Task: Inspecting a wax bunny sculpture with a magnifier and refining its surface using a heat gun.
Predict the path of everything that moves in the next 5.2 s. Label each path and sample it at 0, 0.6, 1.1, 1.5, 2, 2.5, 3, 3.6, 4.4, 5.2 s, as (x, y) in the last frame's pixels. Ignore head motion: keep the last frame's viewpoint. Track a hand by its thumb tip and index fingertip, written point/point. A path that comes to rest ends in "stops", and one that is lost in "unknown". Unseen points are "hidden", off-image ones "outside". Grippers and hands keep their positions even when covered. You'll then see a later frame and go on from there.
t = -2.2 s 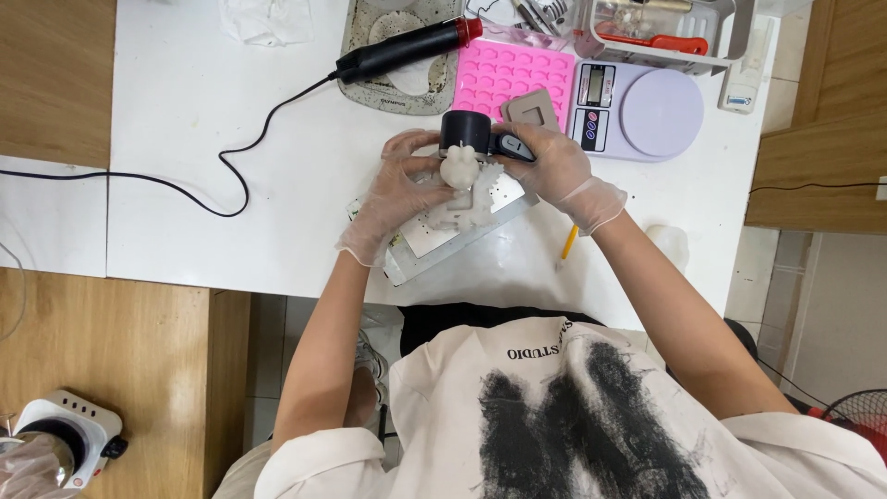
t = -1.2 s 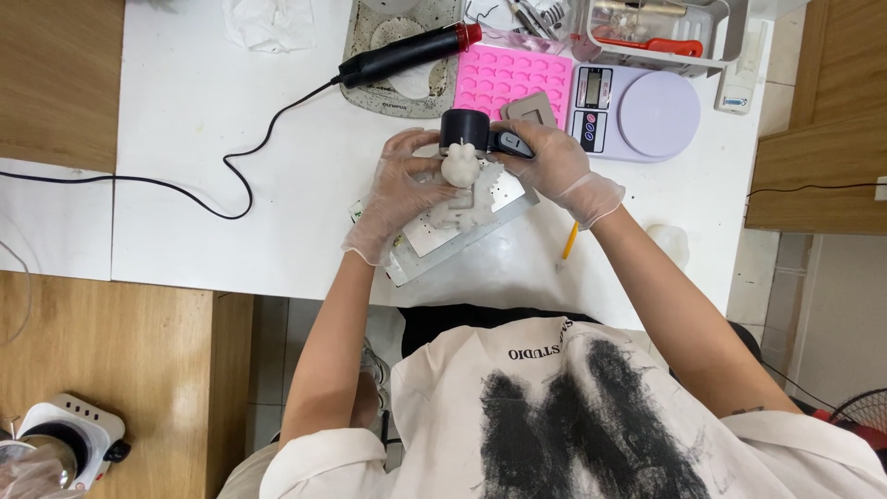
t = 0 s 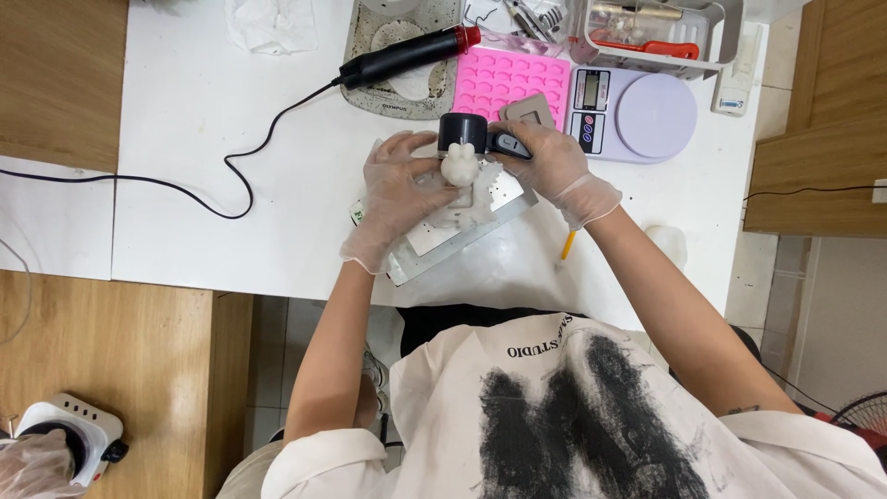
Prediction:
left hand: (461, 199)/(451, 174) (464, 229)/(448, 166) (435, 231)/(427, 167) (392, 192)/(408, 184) (402, 201)/(415, 189) (405, 200)/(415, 189) (418, 206)/(413, 176) (469, 204)/(446, 169) (466, 204)/(449, 169) (464, 204)/(452, 180)

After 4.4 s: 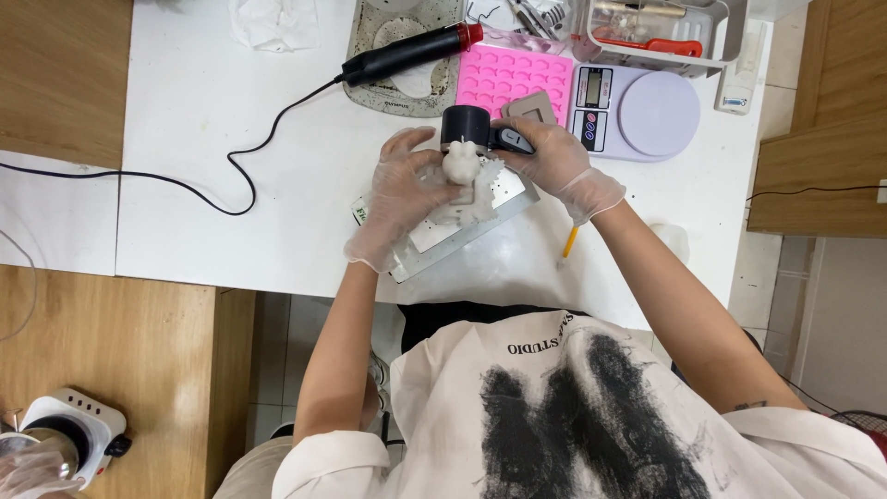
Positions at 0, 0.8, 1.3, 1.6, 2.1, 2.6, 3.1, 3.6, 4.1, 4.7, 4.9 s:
black handheld magnifier: (480, 130) (481, 132) (480, 134) (480, 133) (482, 132) (483, 149) (495, 156) (493, 153) (495, 158) (495, 166) (494, 166)
right hand: (494, 159)/(492, 125) (495, 161)/(493, 127) (492, 162)/(492, 128) (493, 161)/(492, 128) (494, 155)/(493, 123) (503, 158)/(491, 123) (510, 169)/(500, 133) (508, 167)/(501, 130) (511, 171)/(502, 135) (511, 178)/(500, 138) (507, 179)/(497, 139)

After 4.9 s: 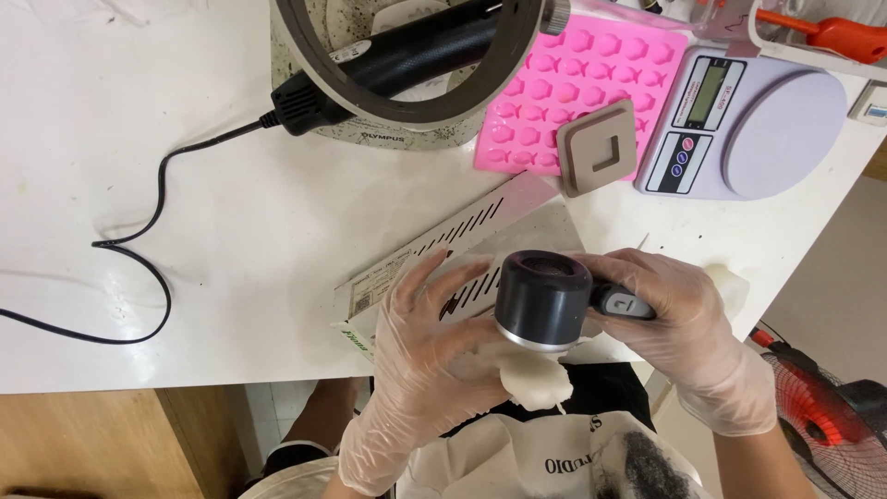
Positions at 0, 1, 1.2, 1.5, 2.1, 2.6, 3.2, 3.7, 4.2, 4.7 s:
black handheld magnifier: (563, 298) (566, 286) (562, 273) (556, 266) (538, 241) (534, 231) (536, 225) stops
left hand: (539, 382)/(507, 323) (528, 366)/(524, 324) (523, 352)/(517, 310) (510, 337)/(506, 287) (510, 350)/(505, 291) (509, 343)/(502, 282) (510, 337)/(494, 264) (512, 344)/(494, 270) (508, 347)/(498, 282) (514, 349)/(502, 283)
right hand: (580, 320)/(574, 256) (585, 315)/(586, 267) (581, 310)/(583, 260) (566, 308)/(577, 251) (558, 287)/(569, 233) (557, 272)/(567, 221) (561, 268)/(571, 212) stops

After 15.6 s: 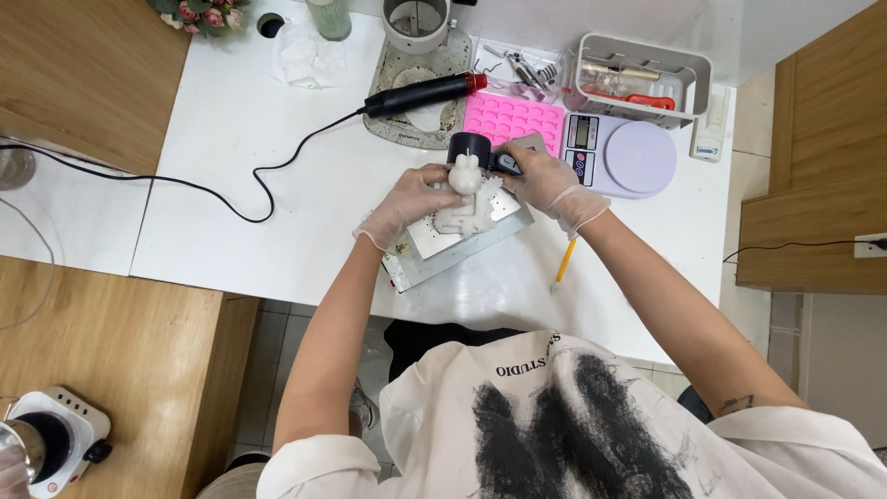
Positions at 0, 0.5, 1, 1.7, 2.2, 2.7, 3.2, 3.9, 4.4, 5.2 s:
black handheld magnifier: (481, 154) (481, 158) (481, 158) (481, 159) (484, 151) (487, 152) (489, 166) (495, 172) (484, 172) (485, 162)
left hand: (469, 205)/(462, 187) (467, 207)/(462, 186) (465, 207)/(467, 187) (463, 204)/(462, 188) (466, 198)/(463, 182) (462, 200)/(464, 178) (466, 193)/(463, 169) (468, 191)/(461, 165) (458, 204)/(454, 179) (470, 206)/(459, 189)
right hand: (499, 183)/(499, 153) (499, 187)/(500, 157) (496, 183)/(503, 157) (494, 180)/(496, 151) (497, 170)/(498, 141) (502, 165)/(495, 137) (511, 174)/(495, 143) (505, 180)/(498, 150) (500, 181)/(491, 151) (497, 175)/(494, 151)

